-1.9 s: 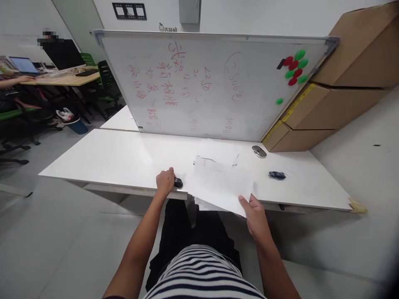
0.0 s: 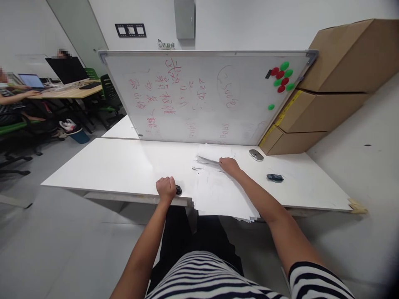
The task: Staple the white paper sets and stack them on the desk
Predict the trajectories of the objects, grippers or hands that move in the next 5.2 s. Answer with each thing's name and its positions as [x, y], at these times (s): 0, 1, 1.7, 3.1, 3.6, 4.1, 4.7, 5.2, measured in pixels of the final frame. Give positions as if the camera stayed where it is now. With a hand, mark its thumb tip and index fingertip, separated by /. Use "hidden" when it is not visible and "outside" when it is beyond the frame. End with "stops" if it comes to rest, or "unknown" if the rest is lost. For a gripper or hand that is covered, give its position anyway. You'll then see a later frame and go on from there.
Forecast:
white paper set with handwriting: [213, 164] [216, 202] [221, 205] [241, 194] [224, 181] [221, 183] [222, 182] [221, 187]
left hand: [171, 179]/[173, 185] [205, 183]/[203, 180] [204, 181]/[203, 185] [216, 181]/[213, 172] [212, 182]/[206, 161] [207, 186]/[203, 181] stops
right hand: [220, 163]/[221, 165] [234, 200]/[231, 195] [239, 203]/[233, 201] [252, 206]/[249, 204] [254, 191]/[242, 183] [248, 185]/[258, 171] [241, 193]/[239, 191] [238, 194]/[236, 191]

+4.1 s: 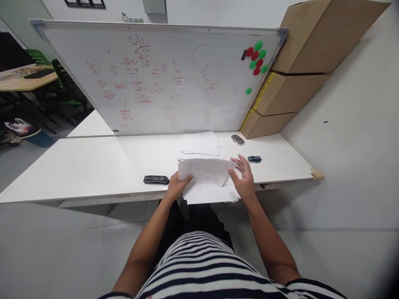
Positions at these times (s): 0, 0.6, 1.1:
right hand: [230, 170]/[238, 156] [225, 179]/[223, 176] [222, 180]/[221, 177]

